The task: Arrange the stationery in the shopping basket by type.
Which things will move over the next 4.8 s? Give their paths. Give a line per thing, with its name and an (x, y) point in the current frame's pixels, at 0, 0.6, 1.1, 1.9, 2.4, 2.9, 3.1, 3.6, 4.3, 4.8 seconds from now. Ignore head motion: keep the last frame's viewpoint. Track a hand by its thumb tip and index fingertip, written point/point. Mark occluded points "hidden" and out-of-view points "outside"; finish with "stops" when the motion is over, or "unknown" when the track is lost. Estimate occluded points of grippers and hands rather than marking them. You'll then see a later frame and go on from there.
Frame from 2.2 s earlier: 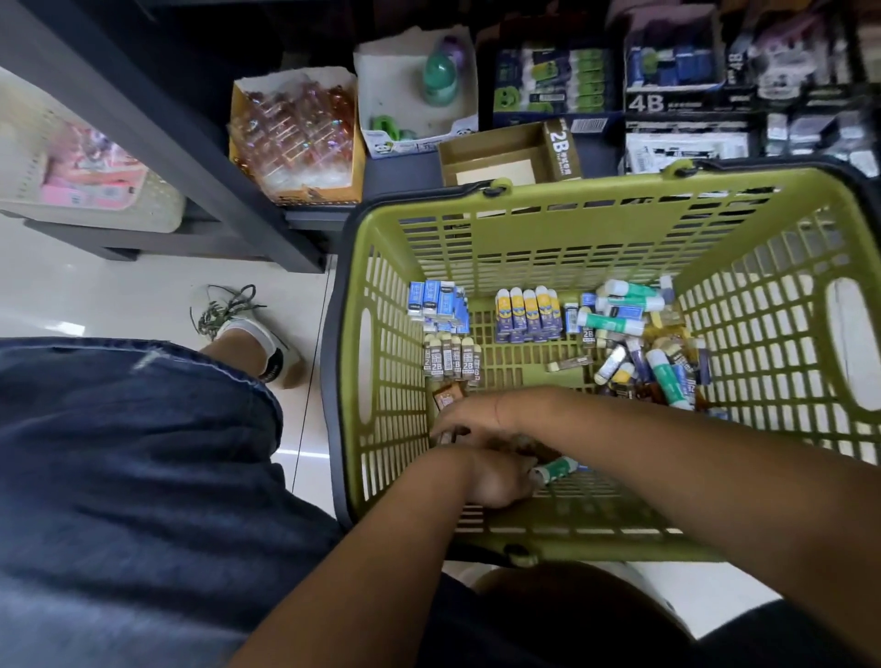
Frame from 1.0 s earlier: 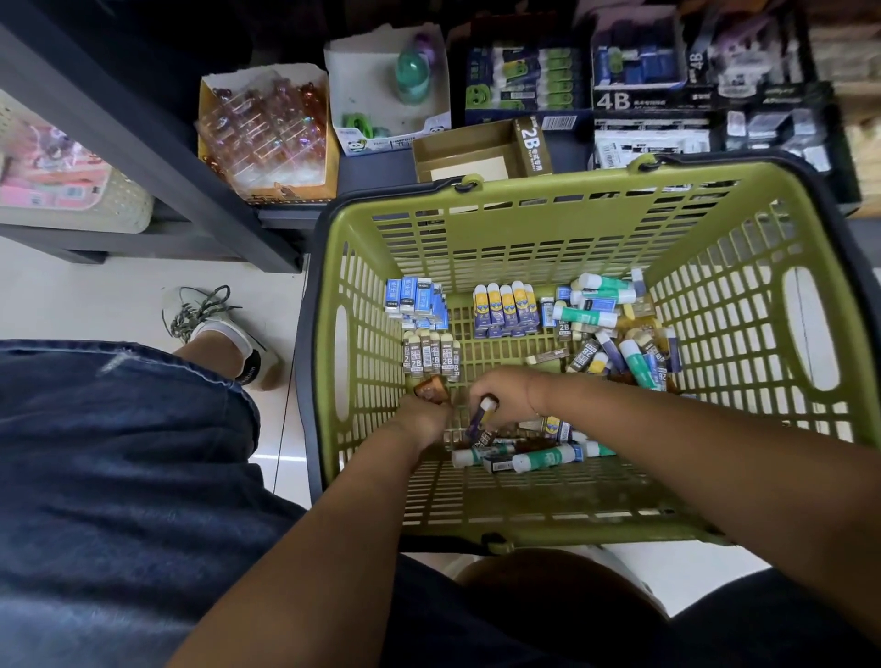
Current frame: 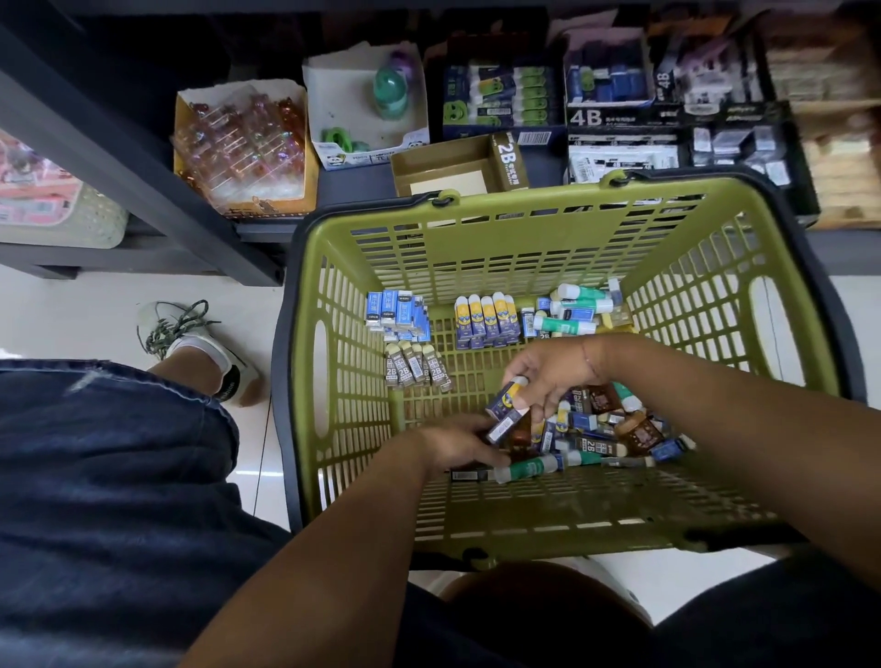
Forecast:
brown square eraser: hidden (481, 420) (481, 420) (481, 420) (481, 420) (488, 432) (480, 419) (485, 388) (491, 385) (495, 382)
green glue stick: (526, 470) (526, 470) (526, 470) (526, 470) (526, 470) (526, 470) (526, 470) (525, 469) (447, 411) (422, 419)
yellow and purple glue stick: (507, 421) (526, 333) (520, 319) (519, 319) hidden hidden hidden hidden hidden hidden
yellow and purple glue stick: (505, 397) (486, 335) (467, 321) stops
left hand: (521, 468)/(513, 438) (512, 334)/(495, 323) (474, 329)/(467, 319) (476, 322)/(457, 311) (470, 317)/(470, 344) (485, 447)/(479, 423) (473, 432)/(464, 417) (479, 395)/(473, 384) (456, 417)/(441, 409) (419, 438)/(409, 436)
right hand: (515, 405)/(499, 393) (526, 340)/(520, 334) (533, 303)/(526, 301) (511, 328)/(524, 305) (528, 310)/(524, 304) (499, 433)/(487, 413) (499, 425)/(491, 412) (521, 472)/(511, 458) (456, 421)/(453, 417) (459, 464)/(441, 429)

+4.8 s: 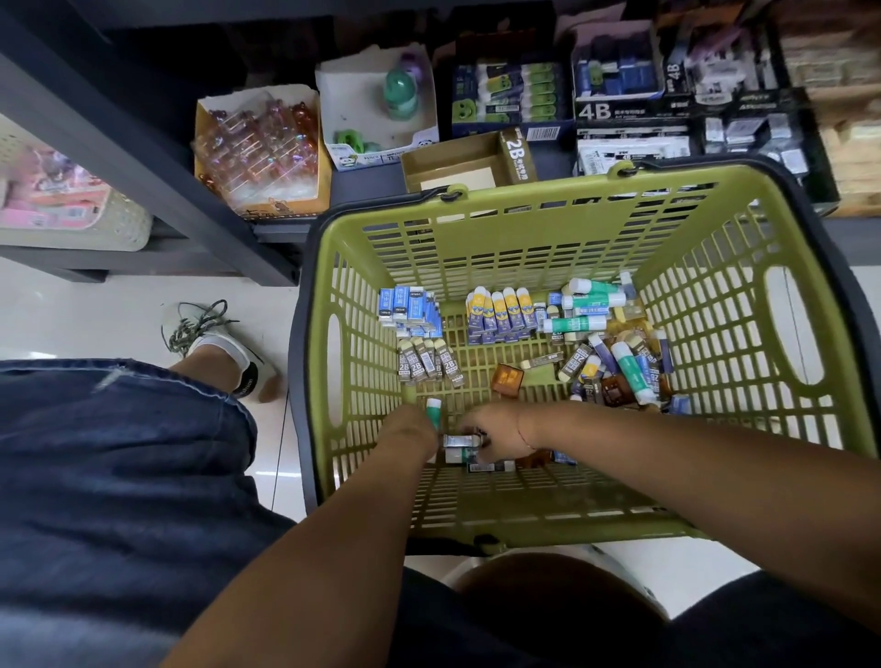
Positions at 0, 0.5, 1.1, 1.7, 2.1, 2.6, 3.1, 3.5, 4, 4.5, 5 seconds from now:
green glue stick: (465, 455) (457, 461) (451, 430) (440, 430) (437, 408) stops
yellow and purple glue stick: hidden hidden hidden hidden hidden (527, 447) (545, 447) (530, 410) (537, 409) (544, 374) (532, 329)
small blue eraser: hidden hidden hidden hidden hidden (502, 457) (502, 457) (502, 457) (500, 456) (499, 414) (505, 411)
left hand: (431, 433)/(422, 431) (435, 431)/(445, 421) (446, 394)/(439, 418) (444, 430)/(433, 433) (447, 428)/(455, 426) (494, 430)/(479, 432) (488, 429)/(481, 432) (473, 412)/(474, 413) (513, 440)/(489, 431) (503, 421)/(491, 421) (507, 421)/(493, 418)
right hand: (471, 458)/(453, 424) (465, 456)/(481, 449) (448, 436)/(452, 431) (473, 439)/(459, 439) (492, 455)/(482, 450) (524, 449)/(511, 431) (553, 438)/(539, 434) (522, 445)/(523, 408) (527, 426)/(538, 419) (542, 395)/(543, 376) (525, 324)/(535, 322)

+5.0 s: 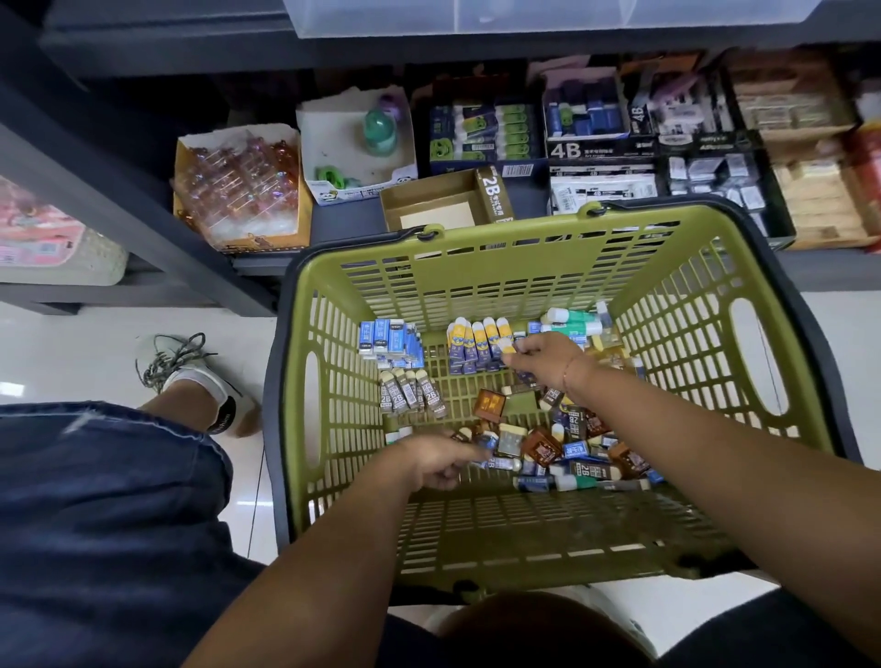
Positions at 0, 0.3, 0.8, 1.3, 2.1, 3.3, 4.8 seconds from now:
brown square eraser: (477, 439) (477, 439) (477, 439) (477, 439) (477, 439) (480, 427) (477, 410)
yellow and purple glue stick: (512, 358) (493, 334) (472, 339) stops
small blue eraser: (487, 442) (474, 400) (462, 384) (470, 402) (463, 418) hidden hidden
slim brown 2B eraser: (463, 435) (448, 401) (436, 392) (432, 412) (424, 394) stops
pale yellow square eraser: (511, 439) (511, 439) (511, 439) (511, 439) hidden (511, 437) (509, 411)
left hand: (489, 453)/(476, 449) (482, 410)/(454, 406) (472, 393)/(436, 392) (440, 411)/(441, 409) (424, 400)/(426, 400) (489, 450)/(478, 437) (470, 463)/(468, 457)
right hand: (505, 355)/(515, 351) (487, 335)/(496, 332) (472, 332)/(483, 339) (458, 387)/(471, 383) (447, 401)/(439, 394) (520, 449)/(518, 419) (524, 452)/(520, 446)

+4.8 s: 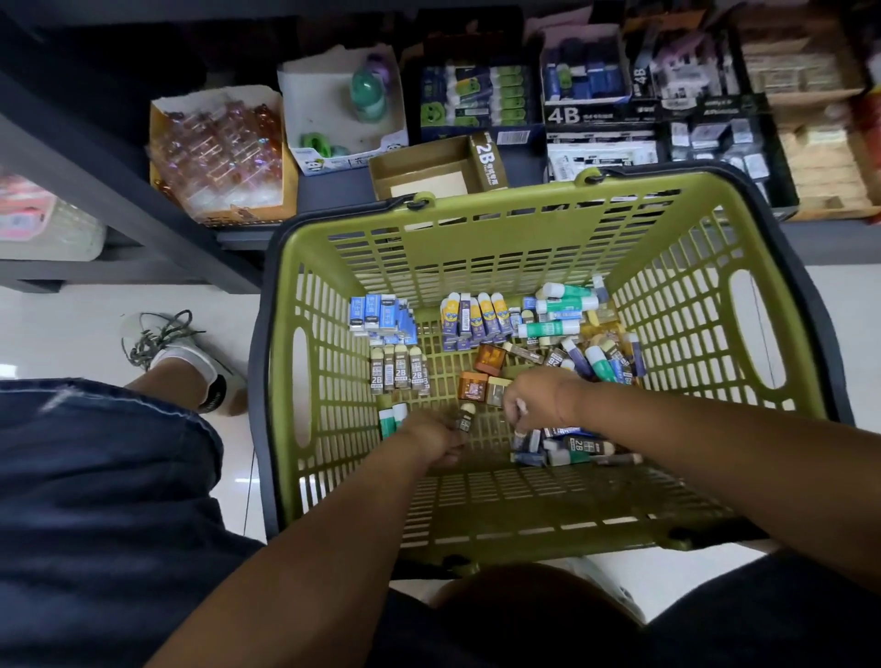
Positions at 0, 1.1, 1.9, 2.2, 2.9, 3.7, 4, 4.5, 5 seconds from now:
yellow and purple glue stick: hidden hidden hidden hidden (544, 443) (519, 450) (501, 445) (463, 450) (496, 454)
small blue eraser: hidden (433, 360) (577, 398) (593, 396) hidden hidden (573, 425) (485, 412) (496, 404)
small blue eraser: hidden hidden hidden hidden hidden (501, 481) (501, 471) (469, 481) (497, 477)
left hand: (463, 439)/(461, 433) (420, 410)/(427, 411) (539, 464)/(526, 407) (551, 449)/(538, 425) (543, 458)/(539, 457) (519, 474)/(518, 457) (501, 467)/(507, 443) (465, 474)/(477, 455) (515, 466)/(508, 452)
right hand: (517, 428)/(514, 422) (412, 365)/(424, 365) (547, 393)/(532, 404) (565, 397)/(567, 408) (570, 456)/(558, 433) (598, 458)/(558, 444) (579, 454)/(559, 443) (500, 428)/(479, 411) (492, 399)/(495, 399)

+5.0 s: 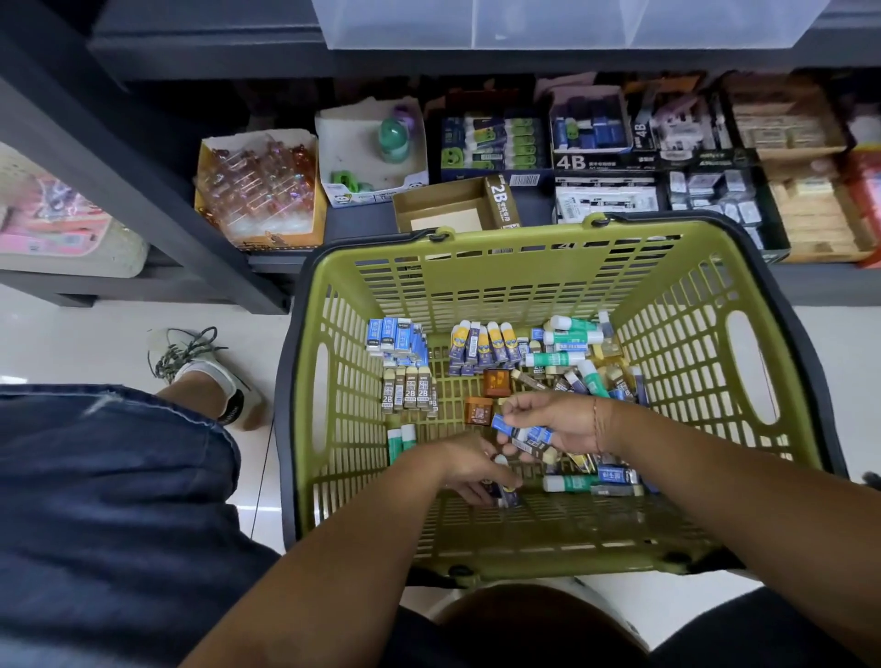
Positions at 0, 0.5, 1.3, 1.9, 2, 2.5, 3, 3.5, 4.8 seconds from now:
yellow and purple glue stick: (504, 475) (494, 474) (478, 475) (479, 476) (481, 477) (501, 341) (492, 337) stops
small blue eraser: (505, 426) (394, 332) hidden hidden hidden hidden hidden hidden hidden
small blue eraser: (534, 437) (423, 361) (464, 406) (495, 440) (501, 446) (519, 399) (535, 354) (547, 363) (450, 387)
small blue eraser: (504, 499) (486, 496) (471, 500) (480, 505) (483, 505) (513, 507) (517, 504) (511, 492) (400, 400)
left hand: (522, 488)/(515, 474) (512, 485)/(499, 464) (475, 486)/(475, 479) (479, 490)/(477, 486) (480, 490)/(479, 485) (503, 498)/(506, 490) (508, 501)/(513, 490) (498, 494)/(500, 485) (409, 391)/(410, 404)
right hand: (501, 420)/(504, 420) (393, 324)/(389, 339) (375, 333)/(381, 338) (465, 426)/(474, 429) (485, 482)/(490, 471) (499, 346)/(507, 358) (522, 339)/(511, 338) (516, 350)/(513, 342) (438, 370)/(434, 371)

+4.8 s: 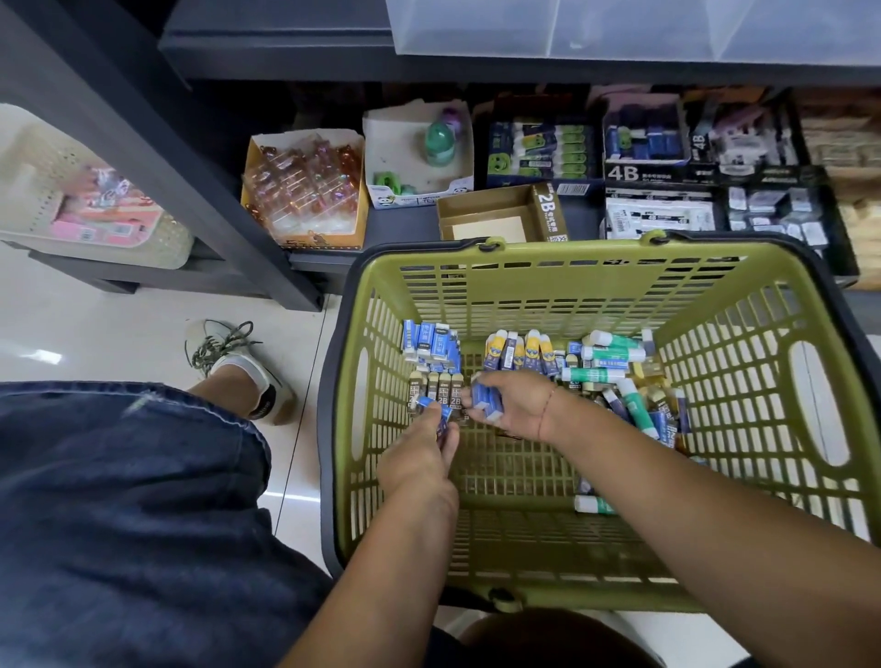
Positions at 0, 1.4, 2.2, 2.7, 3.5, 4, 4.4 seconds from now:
small blue eraser: (485, 398) (451, 349) (436, 346) (433, 342) (437, 339) (437, 338) (436, 327)
small blue eraser: (436, 410) (432, 393) (439, 393) stops
left hand: (447, 402)/(446, 415) (447, 392)/(444, 402) (451, 392)/(449, 398) stops
right hand: (473, 380)/(469, 381) (435, 326)/(450, 330) (419, 327)/(452, 327) (426, 328)/(453, 331) (431, 323)/(454, 327) (426, 322)/(448, 334) (398, 333)/(456, 329)

